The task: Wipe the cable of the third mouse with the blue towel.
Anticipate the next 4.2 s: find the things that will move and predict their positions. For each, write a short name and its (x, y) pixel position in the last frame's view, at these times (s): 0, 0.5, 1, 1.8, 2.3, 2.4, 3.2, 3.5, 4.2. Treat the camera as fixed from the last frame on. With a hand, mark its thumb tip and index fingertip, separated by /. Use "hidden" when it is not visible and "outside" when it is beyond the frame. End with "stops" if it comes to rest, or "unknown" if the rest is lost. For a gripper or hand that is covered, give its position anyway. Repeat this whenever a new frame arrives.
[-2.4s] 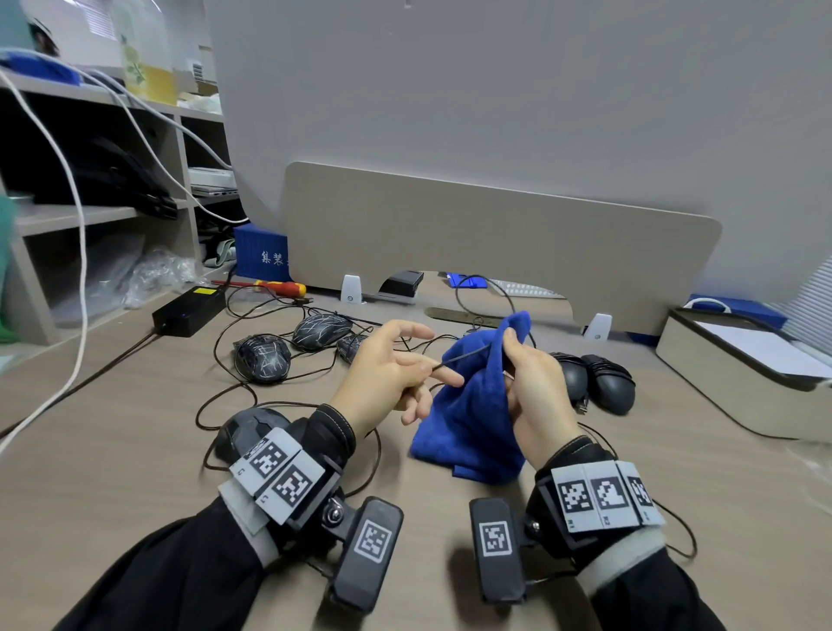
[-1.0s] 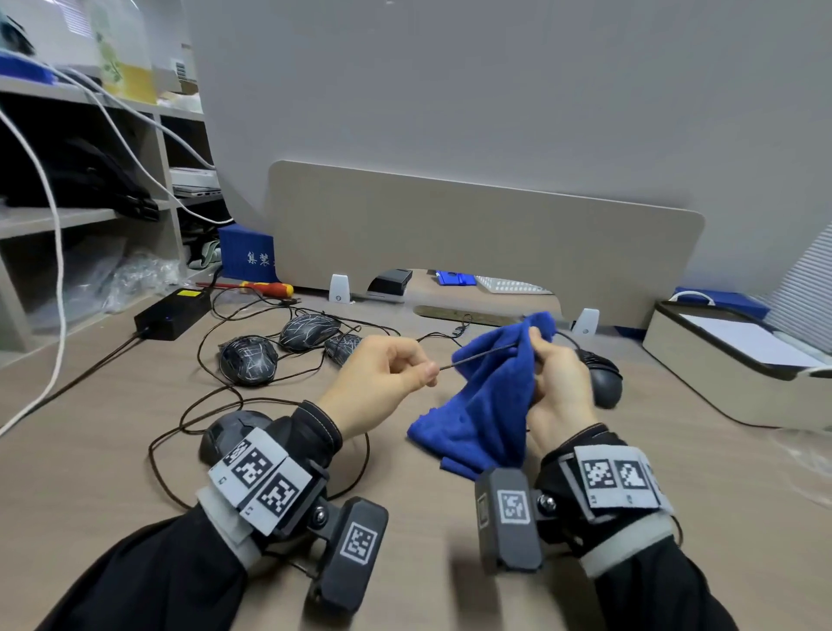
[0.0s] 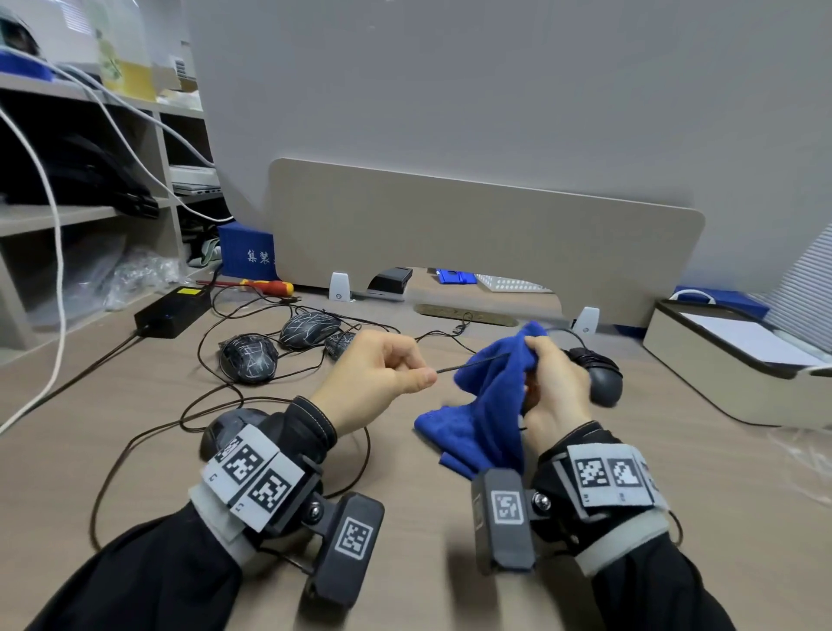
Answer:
blue towel: (489, 406) (493, 404) (465, 405) (469, 408) (455, 410) (465, 409) (463, 404) (444, 409) (485, 402)
black mouse cable: (449, 370) (444, 359) (429, 350) (417, 339) (432, 368) (434, 356) (438, 346) (429, 351) (441, 344)
left hand: (440, 375)/(425, 384) (406, 354)/(412, 361) (411, 355)/(418, 358) (361, 355)/(377, 337) (432, 370)/(420, 383) (422, 366)/(408, 379) (415, 356)/(423, 365) (414, 358)/(423, 365) (391, 359)/(394, 366)
right hand: (520, 342)/(519, 351) (526, 324)/(508, 330) (490, 341)/(472, 340) (485, 329)/(479, 343) (464, 342)/(459, 358) (486, 336)/(485, 351) (494, 333)/(475, 336) (453, 341)/(436, 348) (531, 323)/(511, 333)

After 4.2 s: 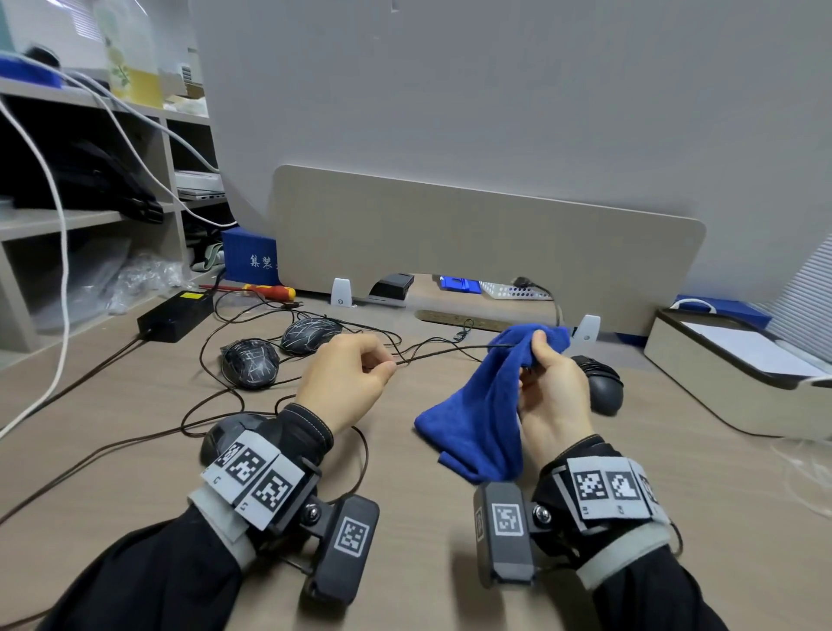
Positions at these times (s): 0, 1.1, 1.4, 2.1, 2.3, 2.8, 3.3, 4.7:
blue towel: (486, 410) (455, 417) (466, 419) (450, 418) (455, 408) (449, 414) (456, 422) (452, 427)
black mouse cable: (442, 351) (448, 380) (450, 375) (432, 363) (425, 342) (447, 357) (450, 362) (453, 366)
left hand: (392, 366)/(395, 373) (444, 383)/(439, 377) (437, 381)/(435, 391) (423, 362)/(422, 372) (411, 351)/(414, 359) (426, 371)/(425, 377) (451, 389)/(433, 393) (442, 378)/(444, 392)
right hand: (532, 332)/(513, 341) (461, 344)/(451, 360) (479, 344)/(475, 361) (459, 340)/(442, 359) (488, 332)/(456, 342) (497, 325)/(455, 338) (456, 341)/(439, 351) (466, 334)/(452, 367)

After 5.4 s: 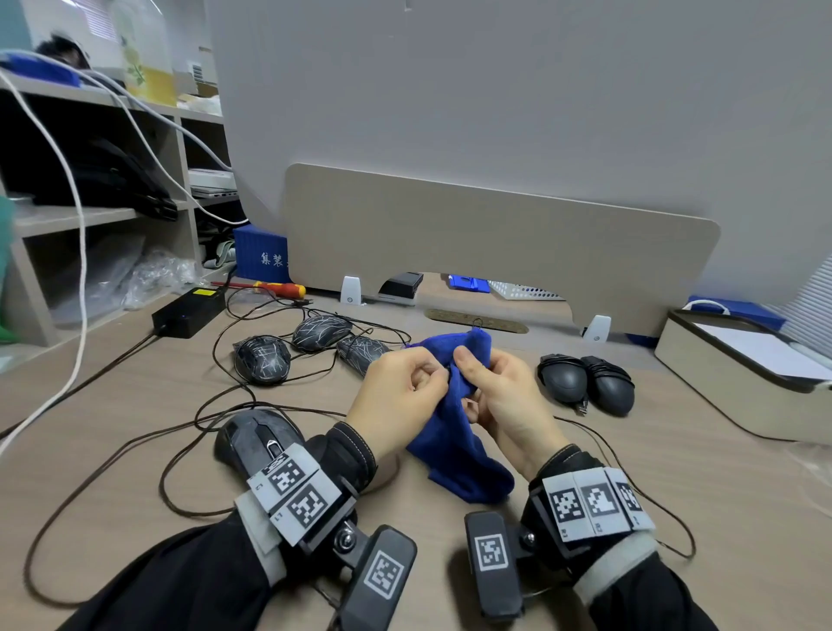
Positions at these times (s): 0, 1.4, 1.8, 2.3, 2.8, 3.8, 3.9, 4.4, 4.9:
blue towel: (452, 427) (447, 428) (449, 431) (458, 424) (459, 426) (455, 423) (465, 423) (474, 432) (444, 454)
black mouse cable: (450, 370) (448, 370) (449, 371) (458, 363) (454, 357) (455, 361) (440, 377) (455, 385) (429, 459)
left hand: (441, 375)/(439, 389) (438, 377)/(441, 389) (440, 377)/(442, 388) (447, 368)/(446, 384) (442, 367)/(444, 387) (436, 359)/(445, 383) (425, 351)/(443, 379) (448, 399)/(449, 414) (429, 401)/(437, 400)
right hand: (457, 351)/(444, 366) (455, 348)/(444, 371) (462, 344)/(452, 364) (498, 330)/(483, 361) (471, 337)/(462, 372) (472, 336)/(475, 366) (487, 333)/(499, 365) (507, 359)/(515, 375) (512, 372)/(515, 375)

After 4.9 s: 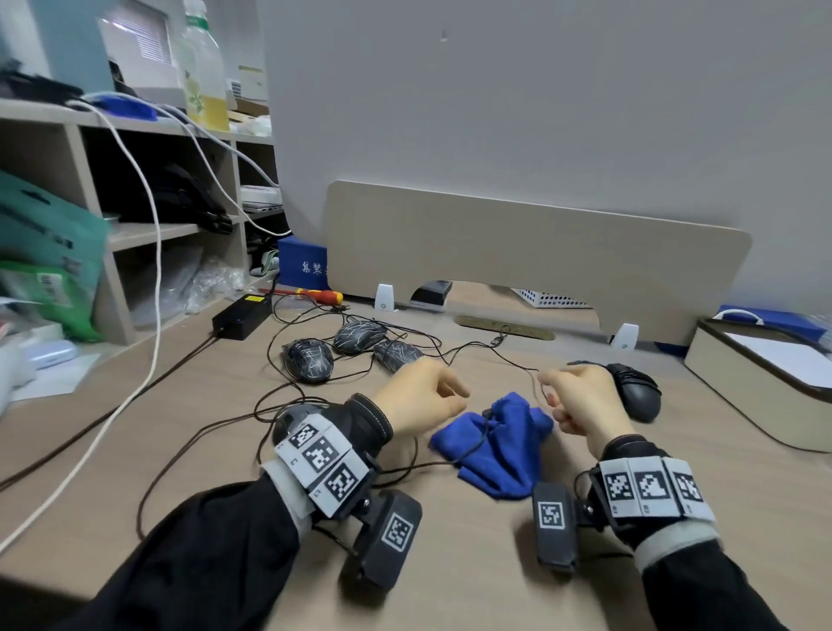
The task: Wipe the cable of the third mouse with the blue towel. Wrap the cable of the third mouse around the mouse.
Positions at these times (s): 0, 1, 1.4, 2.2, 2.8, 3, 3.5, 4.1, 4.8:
dark gray wired mouse: (294, 419) (372, 364) (379, 334) (407, 360) (406, 369) (398, 360) (419, 359) (443, 403) (469, 411)
black mouse cable: (462, 454) (386, 418) (457, 408) (432, 416) (433, 417) (423, 411) (430, 414) (403, 481) (403, 482)
left hand: (462, 401)/(469, 400) (371, 398)/(361, 351) (399, 362)/(376, 329) (420, 342)/(433, 349) (424, 358)/(415, 357) (409, 351)/(402, 349) (426, 356)/(419, 348) (448, 406)/(443, 385) (466, 427)/(454, 389)
right hand: (540, 376)/(542, 380) (402, 376)/(407, 366) (492, 353)/(483, 342) (442, 339)/(427, 335) (418, 370)/(416, 380) (430, 368)/(429, 386) (438, 388)/(443, 414) (454, 399)/(464, 408) (454, 358)/(467, 389)

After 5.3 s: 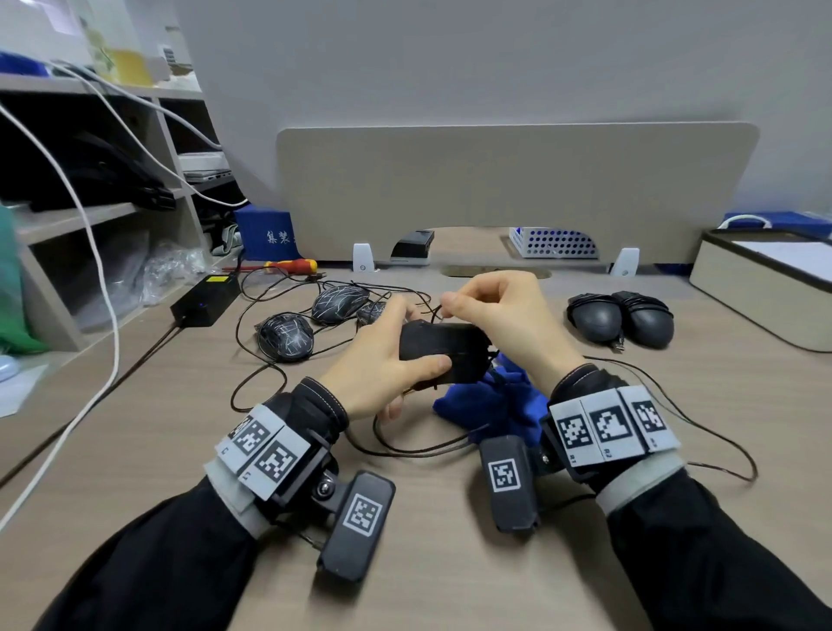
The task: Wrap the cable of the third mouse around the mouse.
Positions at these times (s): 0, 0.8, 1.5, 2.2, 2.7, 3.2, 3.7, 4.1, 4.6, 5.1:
dark gray wired mouse: (443, 353) (367, 303) (442, 372) (394, 321) (400, 301) (421, 330) (424, 360) (407, 347) (386, 317) (394, 305)
black mouse cable: (410, 451) (389, 375) (445, 354) (396, 371) (402, 369) (417, 339) (431, 353) (420, 341) (398, 314) (395, 313)
left hand: (444, 356)/(415, 331) (362, 296)/(375, 315) (444, 372)/(429, 362) (395, 316)/(396, 337) (391, 301)/(408, 295) (413, 330)/(426, 328) (427, 360)/(411, 354) (413, 350)/(395, 345) (394, 315)/(379, 326) (387, 300)/(392, 318)
right hand: (444, 293)/(446, 314) (412, 344)/(398, 367) (444, 309)/(465, 340) (412, 337)/(403, 362) (425, 344)/(426, 363) (432, 359)/(449, 368) (440, 313)/(454, 337) (442, 313)/(432, 323) (426, 325)/(405, 338) (419, 352)/(415, 375)

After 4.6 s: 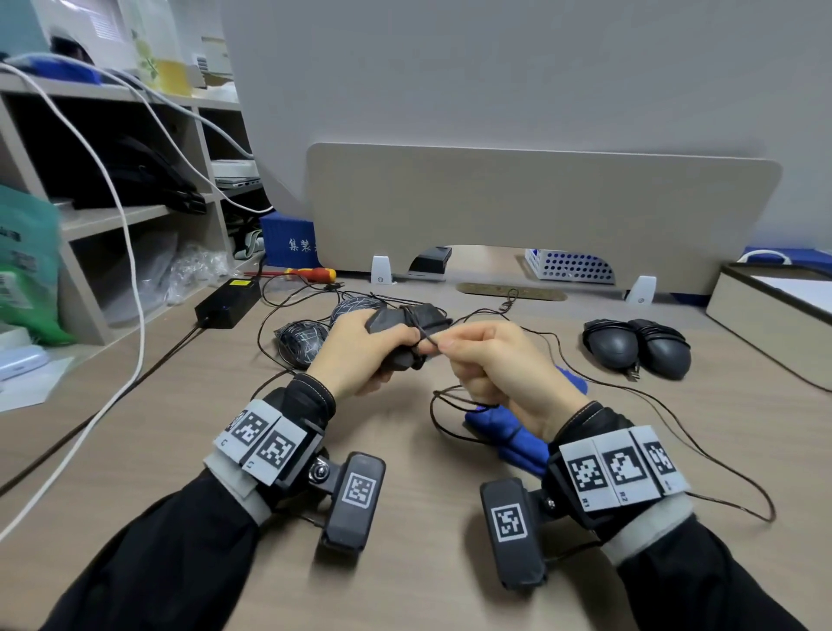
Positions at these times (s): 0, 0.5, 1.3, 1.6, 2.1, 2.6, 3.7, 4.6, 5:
dark gray wired mouse: (408, 332) (418, 320) (427, 355) (410, 328) (434, 328) (446, 376) (454, 370) (417, 319) (427, 318)
black mouse cable: (420, 329) (417, 328) (432, 355) (416, 326) (430, 329) (450, 375) (451, 370) (419, 322) (431, 319)
left hand: (415, 330)/(401, 339) (412, 316)/(414, 334) (429, 354)/(411, 364) (410, 321)/(396, 340) (424, 330)/(412, 343) (445, 375)/(423, 376) (448, 377)/(426, 376) (408, 310)/(404, 336) (427, 324)/(420, 327)
right hand: (447, 342)/(426, 353) (438, 368)/(433, 391) (462, 328)/(452, 347) (436, 340)/(433, 362) (450, 366)/(454, 381) (462, 325)/(478, 347) (466, 348)/(475, 359) (455, 355)/(439, 378) (465, 353)/(456, 356)

